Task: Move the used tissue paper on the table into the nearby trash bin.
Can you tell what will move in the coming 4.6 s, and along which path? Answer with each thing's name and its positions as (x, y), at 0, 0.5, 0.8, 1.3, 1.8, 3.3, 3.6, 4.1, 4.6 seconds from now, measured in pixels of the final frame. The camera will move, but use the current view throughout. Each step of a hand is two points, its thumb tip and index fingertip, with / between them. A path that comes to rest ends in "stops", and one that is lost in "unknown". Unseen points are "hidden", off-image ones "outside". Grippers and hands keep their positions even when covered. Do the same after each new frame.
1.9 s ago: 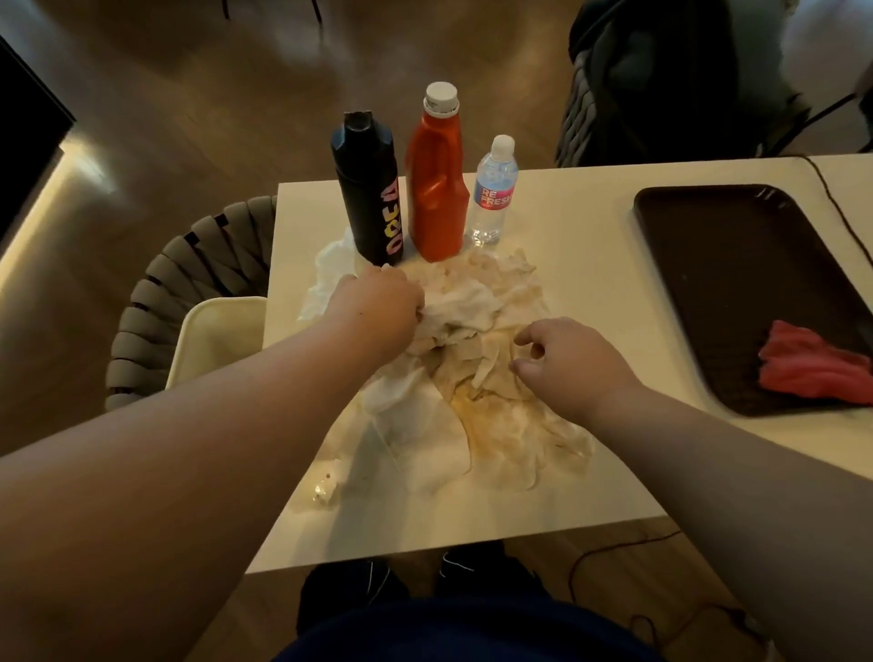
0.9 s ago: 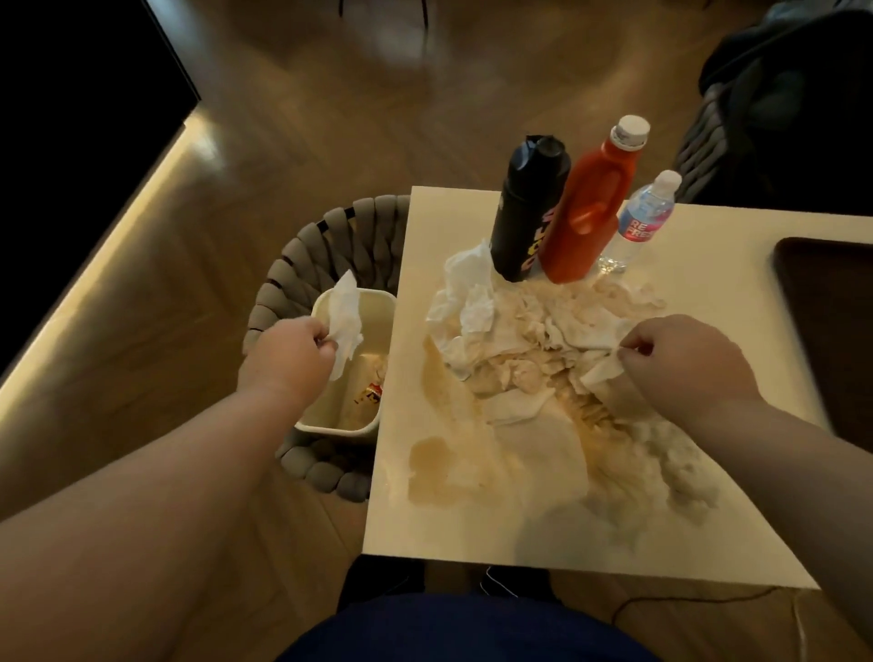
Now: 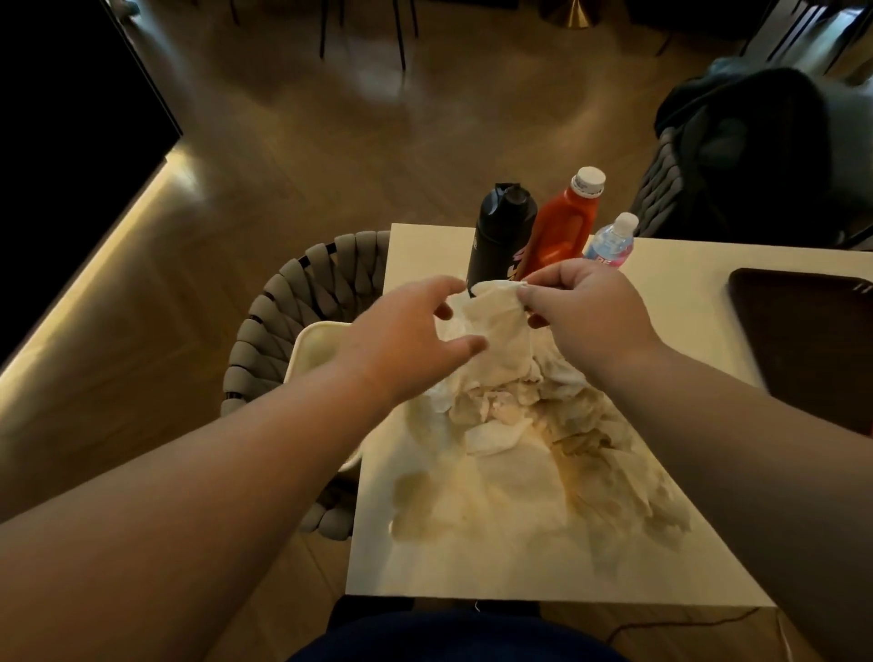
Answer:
white tissue sheet: (333, 397) (337, 420) (337, 420) hidden hidden hidden hidden hidden hidden
stained tissue sheet: (494, 332) (379, 324) (314, 357) (343, 438) (343, 438) (343, 438) hidden hidden hidden
small crumpled white tissue: (454, 347) (454, 347) (454, 347) (454, 347) hidden (336, 370) (331, 412) hidden hidden
flat white tissue sheet: (518, 471) (518, 471) (518, 471) (518, 471) (518, 471) (547, 397) (534, 387) (480, 354) (377, 361)
left hand: (487, 333)/(468, 272) (374, 293)/(376, 282) (315, 332)/(309, 320) (394, 364)/(384, 330) (465, 364)/(469, 316) (337, 340)/(328, 335) (332, 373)/(316, 339) (478, 364)/(468, 293) (360, 338)/(360, 339)
right hand: (524, 278)/(521, 281) (475, 296)/(472, 289) (503, 325)/(502, 321) (572, 371)/(573, 367) (594, 451)/(590, 445) (576, 384)/(569, 372) (565, 361)/(558, 351) (510, 340)/(502, 334) (538, 370)/(535, 363)

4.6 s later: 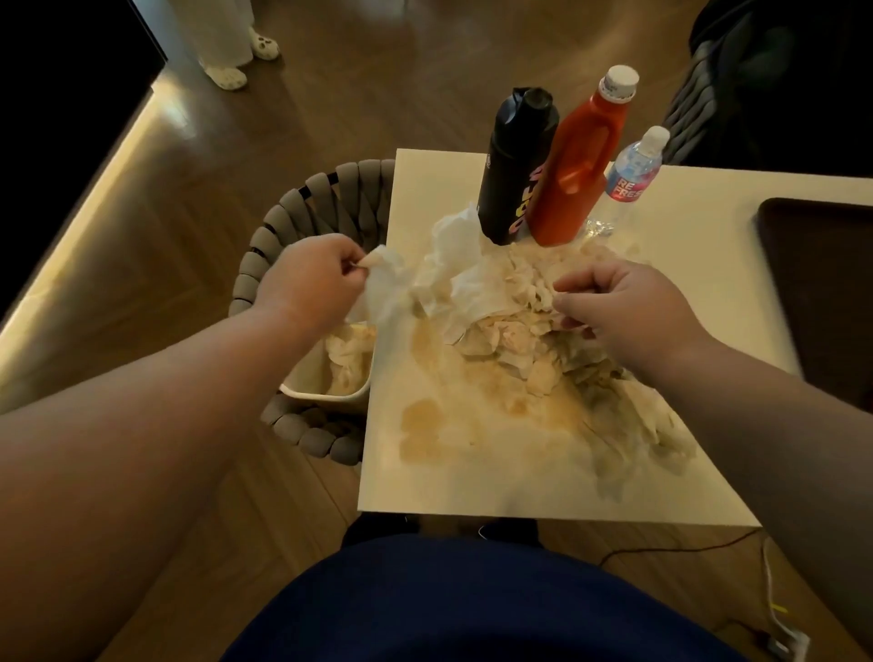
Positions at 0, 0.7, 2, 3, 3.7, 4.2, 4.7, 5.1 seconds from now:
flat white tissue sheet: (386, 284) (357, 372) hidden hidden hidden hidden hidden hidden
small white tissue piece: hidden hidden hidden hidden (557, 272) (503, 237) (338, 302) hidden
folded stained tissue: hidden hidden (661, 345) (648, 315) (651, 313) (583, 259) (523, 276) (493, 276)
left hand: (367, 261)/(367, 263) (406, 307)/(387, 275) (544, 331)/(551, 295) (540, 298)/(547, 279) (567, 263)/(562, 265) (486, 210)/(484, 212) (323, 287)/(320, 282) (453, 297)/(438, 227)
right hand: (556, 292)/(552, 284) (659, 368)/(661, 359) (677, 371)/(669, 367) (662, 340)/(659, 334) (675, 342)/(671, 336) (612, 281)/(603, 285) (550, 289)/(549, 290) (519, 291)/(517, 288)

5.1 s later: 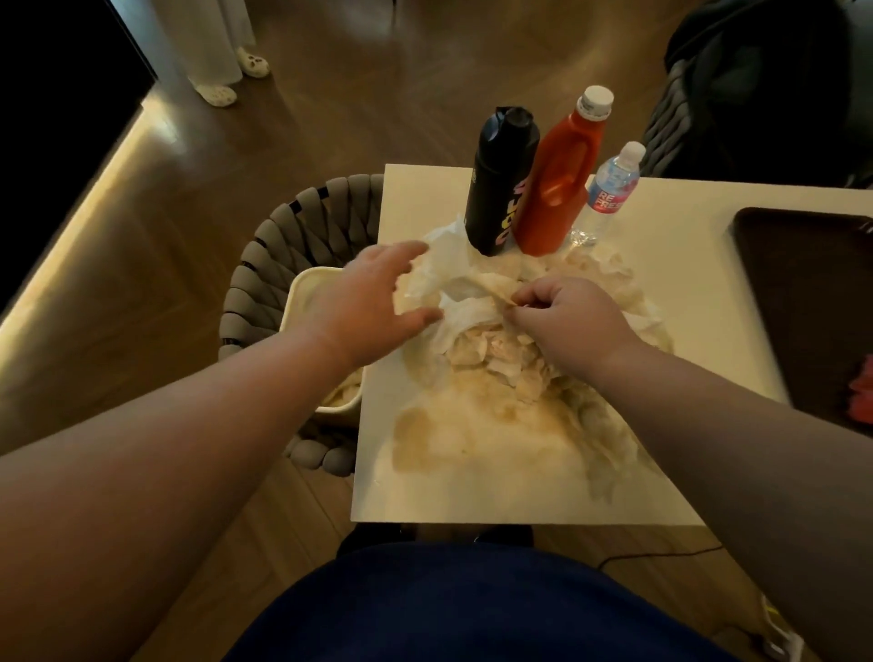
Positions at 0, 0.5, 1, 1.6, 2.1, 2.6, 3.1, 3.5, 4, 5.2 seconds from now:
folded stained tissue: (480, 287) (416, 307) (338, 319) hidden hidden hidden hidden hidden hidden hidden
small stained tissue piece: hidden hidden hidden hidden (524, 316) (527, 299) (442, 247) (317, 284) hidden hidden
soggy stained tissue: hidden hidden hidden (614, 451) (614, 451) (606, 417) (555, 296) (464, 288) (418, 297) hidden
left hand: (442, 308)/(426, 240) (407, 298)/(412, 291) (337, 320)/(315, 281) (513, 338)/(523, 297) (523, 313)/(517, 308) (520, 288)/(520, 284) (428, 229)/(426, 228) (307, 272)/(310, 270) (429, 325)/(410, 250) (476, 308)/(487, 280)
right hand: (506, 301)/(503, 298) (529, 325)/(527, 319) (570, 339)/(575, 334) (633, 426)/(638, 416) (637, 466)/(649, 447) (620, 435)/(613, 424) (557, 292)/(562, 286) (475, 285)/(479, 269) (434, 302)/(434, 291) (625, 359)/(626, 345)

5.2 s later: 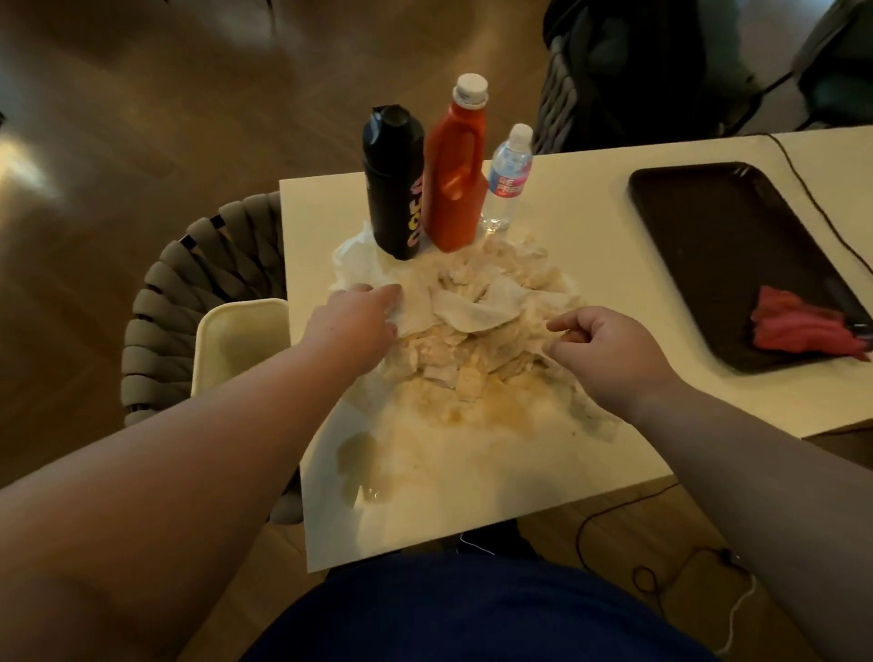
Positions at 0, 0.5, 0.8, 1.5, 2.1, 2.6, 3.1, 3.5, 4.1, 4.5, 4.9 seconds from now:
folded white tissue: (412, 303) (413, 302) (410, 294) (360, 288) (236, 342) hidden hidden hidden hidden hidden hidden
damp beige tissue sheet: (477, 307) (477, 307) (479, 302) (442, 261) (412, 255) (346, 261) (342, 284) (233, 323) hidden hidden hidden
large crumpled white tissue: (355, 259) (355, 259) (355, 259) (355, 259) (355, 259) (355, 259) (355, 259) (355, 259) (355, 259) (355, 259) (383, 265)
left hand: (396, 318)/(404, 286) (392, 302)/(408, 290) (391, 274)/(398, 267) (340, 262)/(345, 257) (207, 324)/(211, 316) (333, 301)/(307, 242) (341, 274)/(344, 265) (217, 319)/(214, 313) (327, 316)/(318, 279) (401, 304)/(412, 278) (393, 283)/(400, 279)
right hand: (547, 341)/(546, 328) (558, 348)/(555, 337) (505, 328)/(505, 304) (482, 266)/(477, 270) (455, 265)/(454, 266) (398, 267)/(396, 269) (364, 276)/(361, 269) (437, 290)/(435, 280) (497, 302)/(496, 294) (554, 327)/(553, 319) (559, 333)/(554, 325)

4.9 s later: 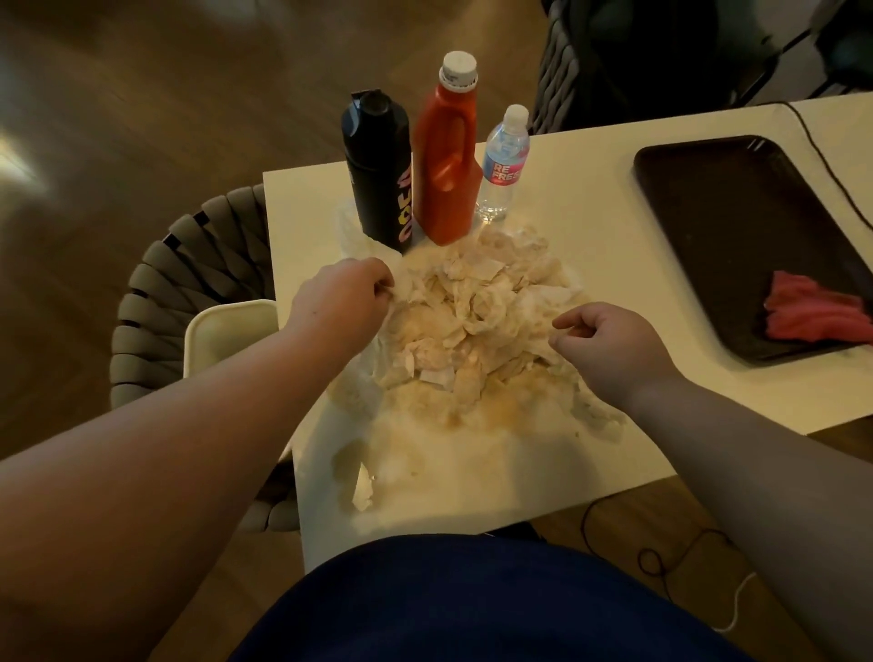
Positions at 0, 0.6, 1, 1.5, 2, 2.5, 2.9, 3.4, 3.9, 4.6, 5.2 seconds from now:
large crumpled white tissue: (371, 266) (371, 232) (287, 303) (212, 313) (189, 392) (204, 443) (204, 443) hidden hidden hidden hidden
crumpled beige tissue: (550, 303) (535, 303) (491, 316) (438, 285) (412, 315) (387, 312) (300, 351) (249, 386) (249, 386) (249, 386) hidden
wet stained tissue: hidden hidden hidden hidden hidden hidden hidden hidden (383, 318) (427, 316) (405, 307)
crumpled off-white tissue: hidden hidden hidden hidden hidden hidden hidden hidden hidden (526, 313) (487, 295)
left hand: (383, 285)/(390, 280) (370, 258)/(373, 250) (326, 266)/(332, 260) (271, 274)/(273, 269) (205, 362)/(208, 351) (218, 364)/(191, 319) (208, 361)/(188, 311) (195, 395)/(174, 345) (374, 352)/(366, 315) (426, 333)/(427, 331) (356, 283)/(359, 277)
right hand: (559, 334)/(554, 325) (534, 329)/(518, 322) (519, 293)/(512, 295) (465, 256)/(463, 257) (430, 290)/(433, 282) (393, 291)/(395, 286) (288, 328)/(289, 329) (285, 362)/(289, 331) (484, 350)/(482, 325) (545, 340)/(540, 327) (524, 291)/(514, 292)

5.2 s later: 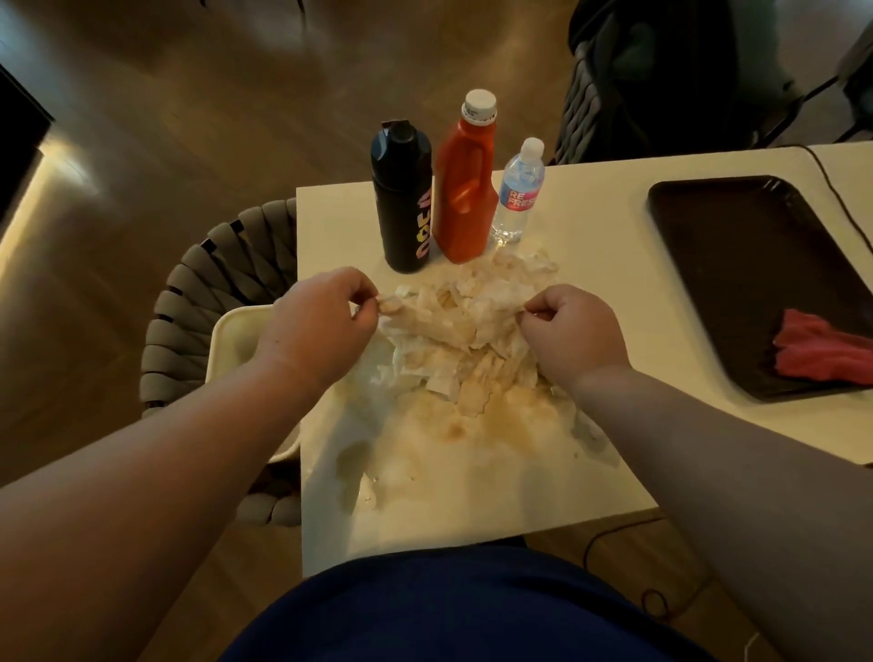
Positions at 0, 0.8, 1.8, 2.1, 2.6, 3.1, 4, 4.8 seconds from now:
wet stained tissue: (416, 317) (240, 380) hidden hidden hidden hidden hidden hidden
crumpled off-white tissue: (494, 311) (347, 291) (226, 319) (215, 334) (246, 377) (270, 410) hidden hidden
twisted stained tissue strip: hidden (351, 335) (258, 397) (258, 397) (302, 395) (270, 372) (286, 383) hidden
stained tissue piece: hidden hidden hidden hidden (399, 310) (399, 310) (399, 310) (436, 343)
left hand: (372, 292)/(375, 287) (202, 362)/(208, 363) (255, 350)/(251, 357) (222, 358)/(217, 369) (286, 398)/(273, 360) (250, 362)/(251, 361) (462, 373)/(471, 336) (452, 332)/(456, 328)
right hand: (529, 310)/(520, 310) (370, 285)/(376, 292) (253, 344)/(247, 348) (266, 346)/(265, 332) (399, 357)/(401, 350) (473, 369)/(472, 367) (588, 385)/(588, 374) (575, 390)/(577, 377)

